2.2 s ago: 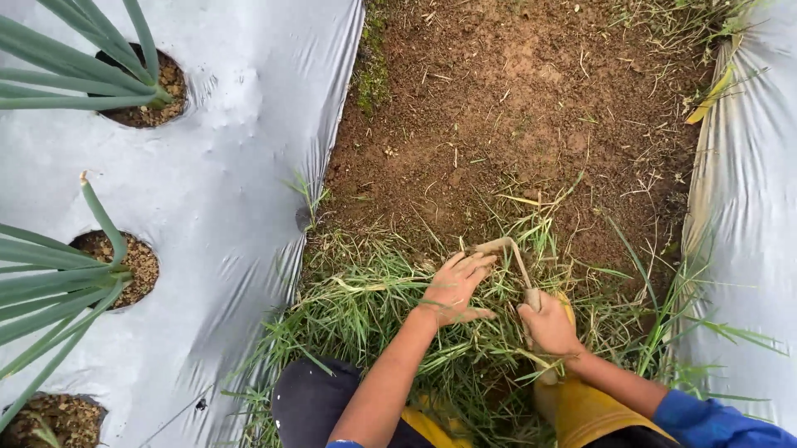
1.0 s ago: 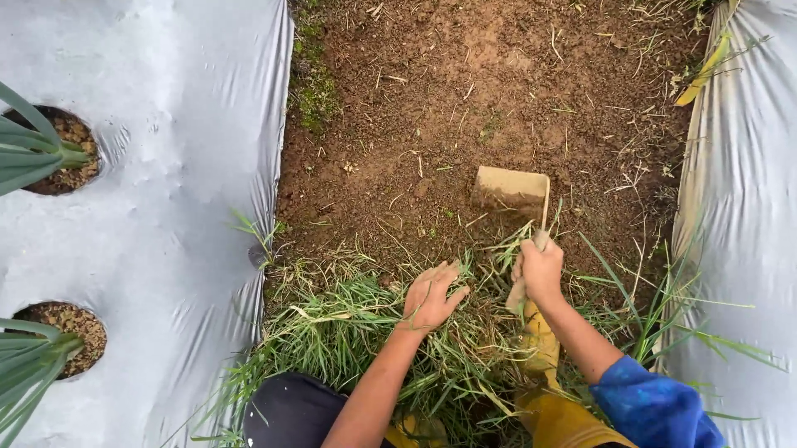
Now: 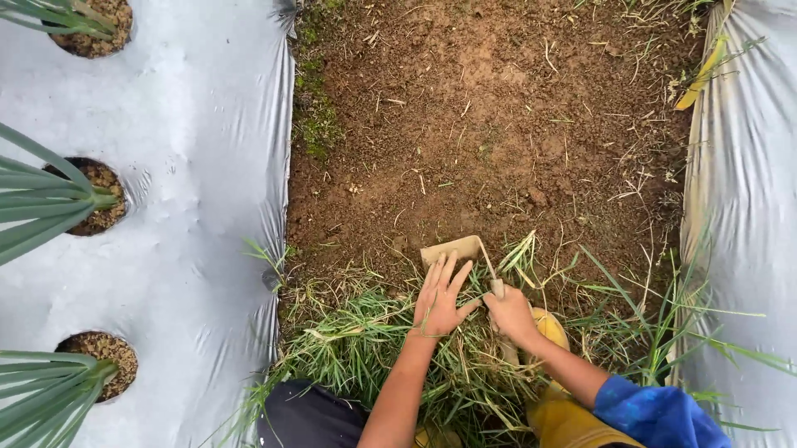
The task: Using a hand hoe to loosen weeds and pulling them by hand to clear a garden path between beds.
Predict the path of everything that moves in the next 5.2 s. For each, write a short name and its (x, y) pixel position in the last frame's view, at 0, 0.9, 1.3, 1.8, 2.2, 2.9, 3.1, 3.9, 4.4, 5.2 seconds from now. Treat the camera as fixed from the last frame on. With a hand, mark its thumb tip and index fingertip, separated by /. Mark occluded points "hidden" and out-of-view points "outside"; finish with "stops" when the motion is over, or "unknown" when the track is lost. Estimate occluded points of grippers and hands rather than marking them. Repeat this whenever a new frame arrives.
hand hoe with wooden handle: (493, 276) (573, 301) (609, 267) (571, 278) (504, 326) (507, 330) (509, 331) (526, 272) (505, 277) (430, 295)
clump of green grassy weeds: (455, 341) (494, 336) (484, 345) (480, 381) (471, 407) (443, 362) (439, 360) (454, 373) (448, 380) (448, 380)
left hand: (480, 298)/(470, 261) (537, 283)/(509, 264) (527, 313)/(523, 297) (508, 362)/(504, 349) (483, 412)/(484, 403) (476, 345)/(468, 325) (452, 328)/(417, 282) (432, 359)/(419, 344) (426, 359)/(415, 358) (430, 350)/(382, 322)
right hand: (487, 299)/(489, 307) (553, 322)/(548, 333) (585, 275)/(580, 281) (551, 291)/(550, 301) (502, 341)/(506, 352) (501, 351)/(500, 356) (504, 350)/(503, 354) (507, 286)/(507, 295) (489, 296)/(493, 299) (424, 318)/(425, 325)

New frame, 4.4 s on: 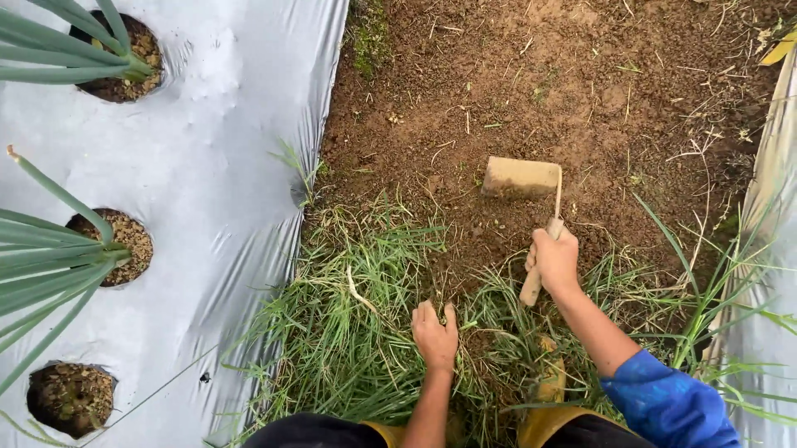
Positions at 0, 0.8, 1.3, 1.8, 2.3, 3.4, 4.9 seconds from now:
hand hoe with wooden handle: (555, 214) (468, 227) (451, 221) (433, 202) (452, 182) (493, 191) (427, 181)
clump of green grassy weeds: (467, 342) (467, 342) (467, 342) (467, 342) (467, 342) (403, 285) (372, 284)
left hand: (449, 303)/(435, 303) (460, 285)/(410, 254) (447, 290)/(413, 259) (453, 285)/(416, 258) (463, 287)/(416, 262) (411, 264)/(402, 261) (384, 282)/(369, 275)
right hand: (534, 235)/(539, 236) (458, 252)/(460, 258) (440, 247)/(440, 254) (425, 227)/(423, 233) (442, 204)/(441, 208) (478, 215)/(478, 221) (408, 209)/(418, 218)

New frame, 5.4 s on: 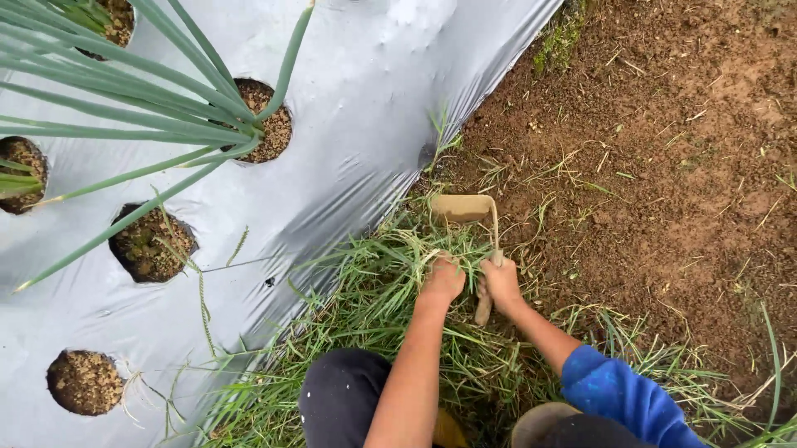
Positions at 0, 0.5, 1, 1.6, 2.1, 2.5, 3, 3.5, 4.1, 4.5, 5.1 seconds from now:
hand hoe with wooden handle: (496, 244) (496, 249) (553, 223) (482, 271) (564, 248) (497, 258) (525, 285) (622, 191) (608, 256) (581, 183) (628, 171)
clump of green grassy weeds: (430, 265) (430, 270) (433, 280) (432, 289) (433, 319) (427, 313) (437, 288) (449, 299) (435, 321) stops
left hand: (457, 273)/(448, 269) (444, 289)/(435, 276) (448, 300)/(443, 282) (448, 317)/(449, 313) (455, 344)/(454, 340) (449, 342)/(445, 337) (461, 268)/(452, 273) (466, 304)/(466, 289) (494, 308)/(484, 257) (486, 292)/(488, 245) (503, 299)/(492, 239)
right hand: (482, 263)/(486, 271) (482, 268)/(488, 277) (520, 242)/(524, 255) (467, 296)/(476, 300) (541, 270)/(545, 277) (489, 283)/(491, 289) (512, 310)/(517, 320) (591, 205)/(593, 212) (584, 278)/(586, 284) (556, 201)/(560, 208) (604, 196)/(607, 201)

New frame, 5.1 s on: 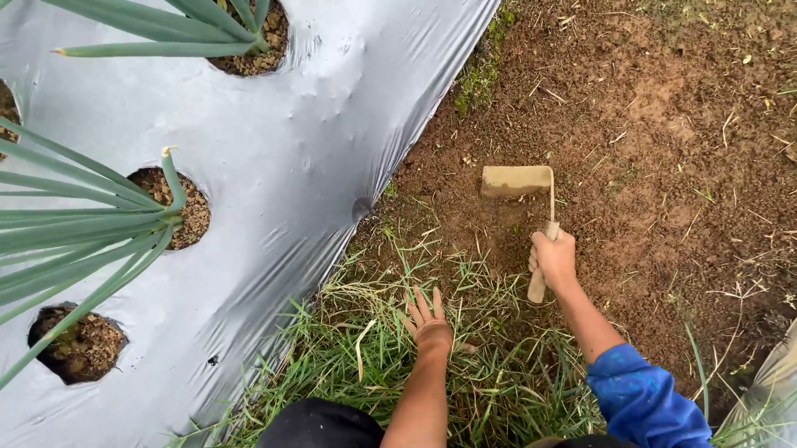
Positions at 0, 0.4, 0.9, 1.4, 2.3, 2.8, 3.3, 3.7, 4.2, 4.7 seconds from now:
hand hoe with wooden handle: (552, 215) (567, 214) (599, 235) (637, 264) (654, 429) outside outside outside outside (687, 442)
clump of green grassy weeds: (411, 341) (411, 341) (411, 341) (411, 341) (411, 341) (411, 341) (411, 341) (553, 446) outside (541, 439)
left hand: (451, 345)/(436, 285) (450, 336)/(437, 286) (449, 338)/(437, 285) (447, 330)/(440, 288) (478, 356)/(435, 294) (470, 357)/(430, 294) outside/(669, 420) outside outside outside
right hand: (534, 239)/(535, 246) (543, 236)/(545, 244) (571, 251)/(571, 258) (607, 275)/(606, 280) (621, 436)/(617, 444) outside outside outside outside (658, 443)/outside

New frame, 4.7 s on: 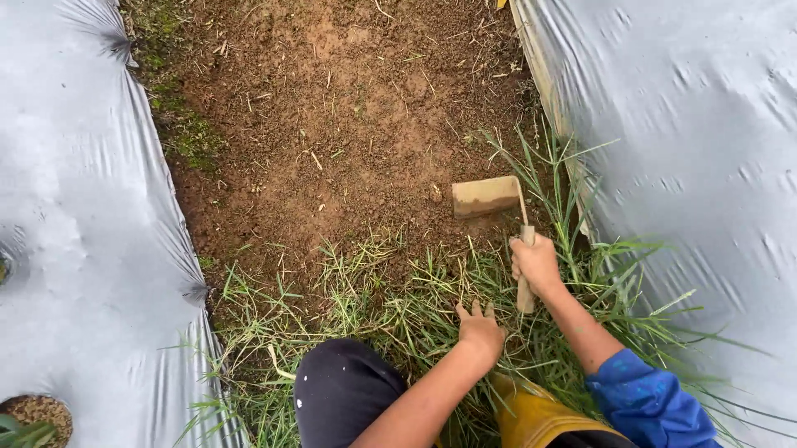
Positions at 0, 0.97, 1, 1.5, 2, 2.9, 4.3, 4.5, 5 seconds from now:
hand hoe with wooden handle: (524, 220) (532, 295) (530, 296) (554, 303) (541, 246) (535, 256) (571, 245) (537, 299) (541, 315)
clump of green grassy weeds: (455, 317) (453, 323) (450, 321) (459, 324) (463, 360) (470, 349) (456, 347) (458, 346) (454, 351)
left hand: (496, 348)/(502, 320) (479, 328)/(491, 311) (474, 324)/(492, 301) (476, 338)/(479, 308) (484, 386)/(483, 366) (500, 372)/(498, 336) (482, 360)/(493, 342) (484, 351)/(495, 338) (483, 358)/(501, 336)
right hand: (513, 241)/(513, 251) (522, 323)/(523, 335) (522, 325)/(522, 337) (541, 336)/(547, 340) (541, 268)/(549, 280) (521, 279)/(532, 287) (550, 264)/(552, 274) (532, 322)/(534, 331) (531, 343)/(536, 356)

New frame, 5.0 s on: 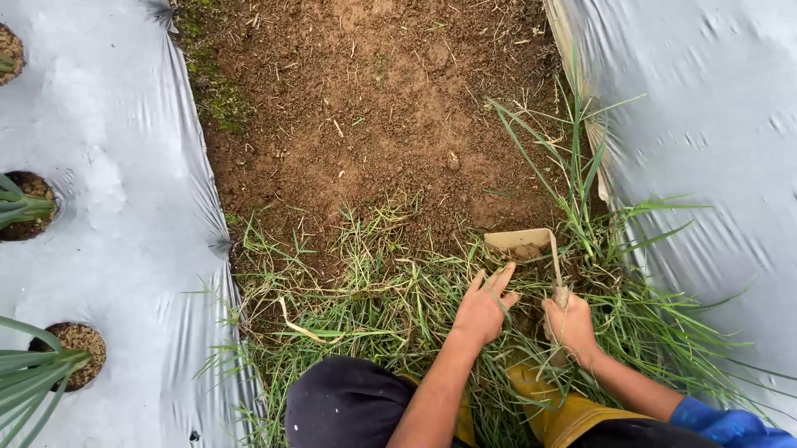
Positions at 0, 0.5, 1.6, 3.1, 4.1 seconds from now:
hand hoe with wooden handle: (557, 274) (566, 286) (552, 192) (571, 249) (472, 199)
clump of green grassy weeds: (467, 311) (475, 316) (472, 326) (431, 314) (371, 272)
left hand: (496, 319)/(515, 298) (518, 306)/(521, 295) (497, 358)/(516, 339) (452, 268)/(429, 264) (375, 196)/(353, 180)
right hand: (546, 303)/(551, 314) (557, 314)/(559, 328) (534, 217)/(539, 220) (584, 289)/(594, 303) (465, 218)/(470, 228)

